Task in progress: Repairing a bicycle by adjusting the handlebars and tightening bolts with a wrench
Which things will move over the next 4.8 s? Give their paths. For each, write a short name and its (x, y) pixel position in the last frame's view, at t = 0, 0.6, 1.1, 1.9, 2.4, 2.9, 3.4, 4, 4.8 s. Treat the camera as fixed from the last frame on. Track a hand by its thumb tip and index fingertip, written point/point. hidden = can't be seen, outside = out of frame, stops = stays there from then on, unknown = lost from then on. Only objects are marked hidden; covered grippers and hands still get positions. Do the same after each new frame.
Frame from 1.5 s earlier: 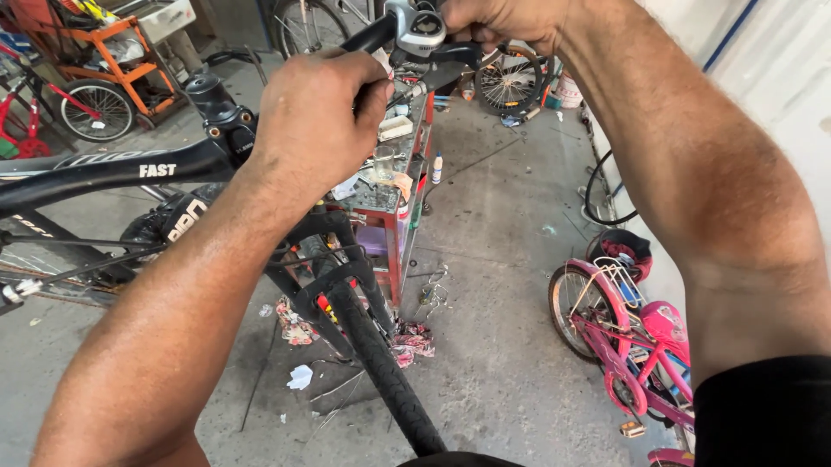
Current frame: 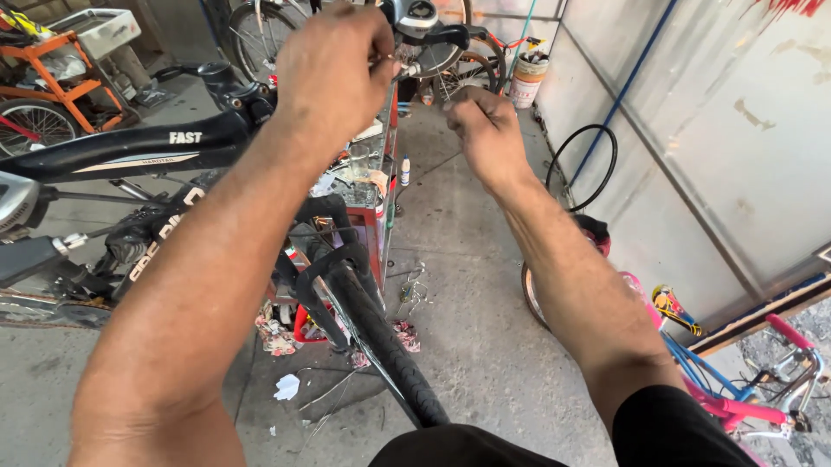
black bicycle: (253, 195) (337, 183) (463, 385) (445, 411) (372, 314) stops
small metal wrench: hidden hidden (391, 312) (404, 334) (389, 350) (412, 374) (402, 378) (404, 391) (401, 412)
thin steel cable: (422, 91) (406, 198) (397, 263) (407, 228) (419, 324) (420, 240) (410, 241) (412, 258) (432, 239)
left hand: (398, 70)/(383, 54) (425, 159)/(413, 139) (395, 240)/(396, 257) (407, 224)/(391, 265) (388, 244)/(374, 282) (415, 267)/(399, 305) (409, 276)/(399, 313) (423, 294)/(410, 328) (436, 320)/(411, 352)
right hand: (446, 109)/(459, 128) (436, 340)/(444, 344) (468, 443)/(481, 447) (460, 461)/outside (750, 409)/(764, 390) (567, 370)/(560, 345) (431, 215)/(416, 224) (437, 221)/(408, 243) (444, 264)/(424, 284)

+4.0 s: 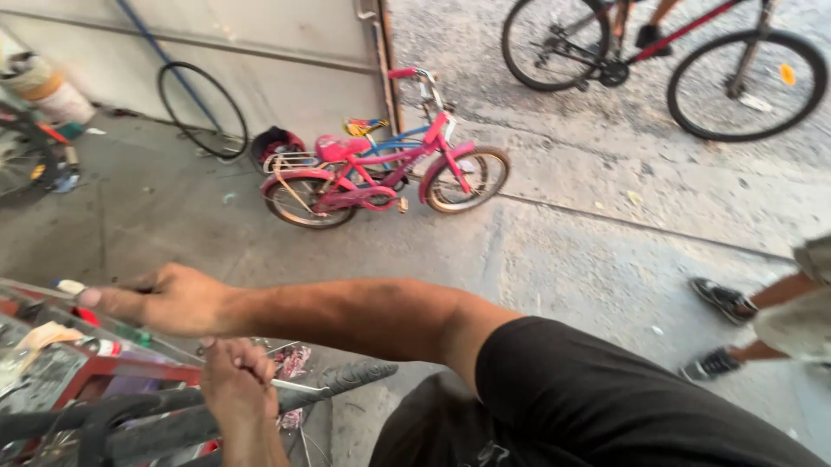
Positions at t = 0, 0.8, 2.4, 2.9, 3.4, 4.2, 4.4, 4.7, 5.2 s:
small metal wrench: (296, 387) (314, 395) (309, 399) (238, 365) (293, 399) (297, 366) (267, 367) (310, 375) (349, 384)
thin steel cable: (143, 333) (133, 302) (159, 316) (204, 323) (182, 347) (261, 321) (284, 341) (337, 344) (336, 349)
left hand: (206, 334)/(236, 360) (242, 329)/(264, 367) (272, 342)/(274, 362) (80, 325)/(156, 326) (203, 358)/(237, 374) (192, 357)/(247, 314) (142, 336)/(208, 332) (215, 338)/(256, 355) (275, 338)/(310, 357)
right hand: (83, 290)/(115, 332) (160, 301)/(186, 330) (217, 329)/(262, 344) (217, 327)/(259, 345) (281, 359)/(313, 356) (402, 346)/(437, 352) (408, 351)/(440, 358) (425, 336)/(453, 346) (445, 340)/(463, 353)

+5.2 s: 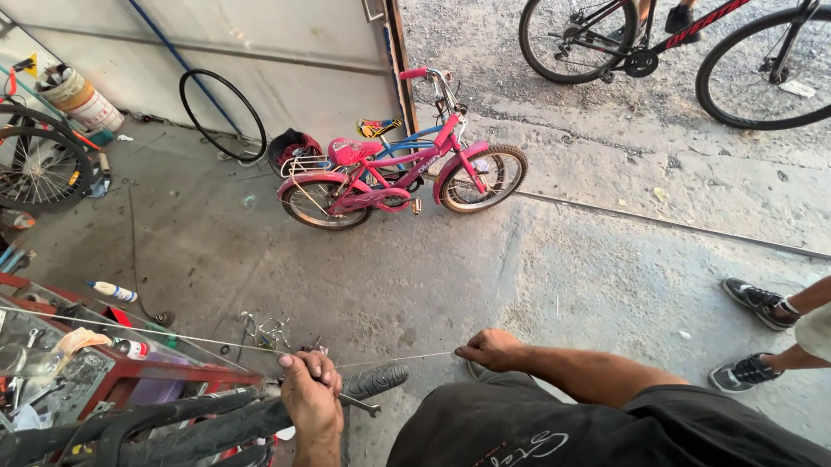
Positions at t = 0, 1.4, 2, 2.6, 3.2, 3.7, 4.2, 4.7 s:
small metal wrench: (356, 403) (391, 407) (411, 370) (408, 390) hidden hidden outside outside
thin steel cable: (344, 363) (450, 376) (468, 322) hidden hidden hidden (288, 332) hidden
left hand: (281, 358)/(316, 375) (355, 355)/(377, 375) (402, 327)/(393, 321) (388, 324)/(407, 332) (417, 342)/(396, 342) (409, 440)/(418, 451) outside outside
right hand: (455, 350)/(475, 363) (555, 357)/(571, 370) (561, 346)/(568, 361) (543, 322)/(551, 336) (539, 288)/(541, 292) (459, 309)/(462, 308) (318, 315)/(313, 318) (492, 349)/(495, 352)

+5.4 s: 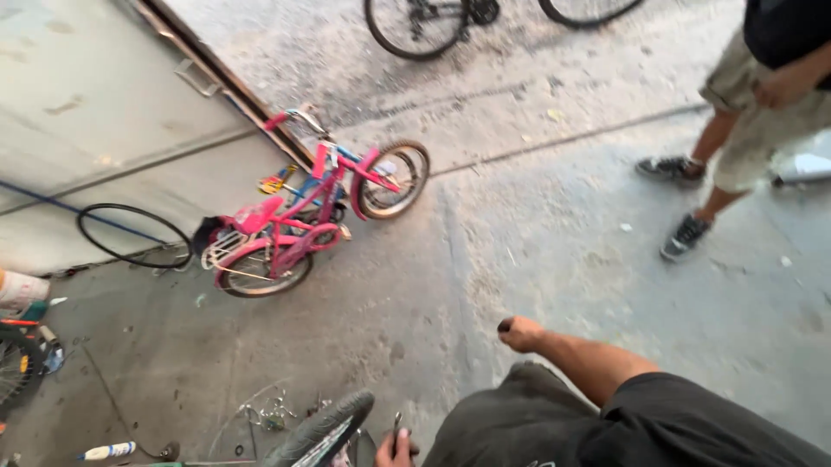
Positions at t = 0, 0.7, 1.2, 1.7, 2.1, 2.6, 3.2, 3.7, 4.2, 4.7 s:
black bicycle: (318, 435) (318, 435) (318, 435) (318, 435) (318, 435) outside outside outside outside outside
small metal wrench: (396, 432) (459, 414) (480, 412) outside outside outside outside outside outside outside
left hand: (402, 430)/(413, 436) (465, 417)/(468, 415) (480, 407)/(483, 404) outside outside outside outside outside outside outside
right hand: (499, 336)/(498, 333) (573, 337)/(573, 342) (603, 333)/(607, 343) (567, 404)/(567, 410) outside outside outside outside outside outside

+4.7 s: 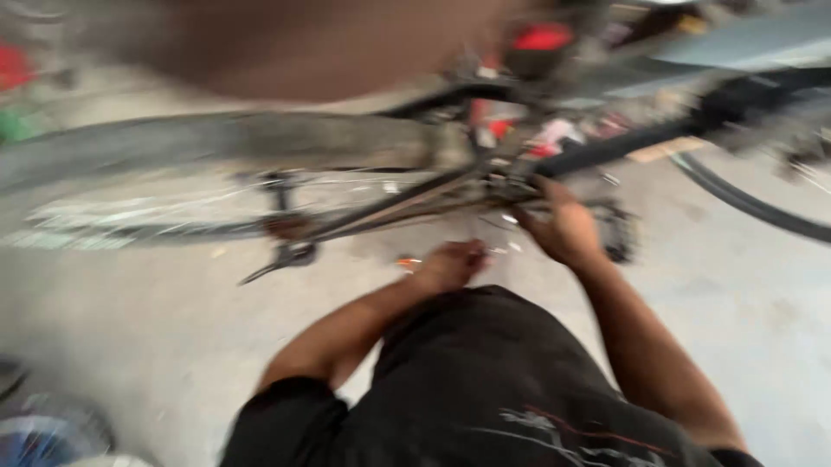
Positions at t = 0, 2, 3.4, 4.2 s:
small metal wrench: (486, 253) hidden (202, 268) (43, 115)
right hand: (516, 214)/(532, 179) outside (307, 374)/(306, 372) (264, 277)/(275, 273)

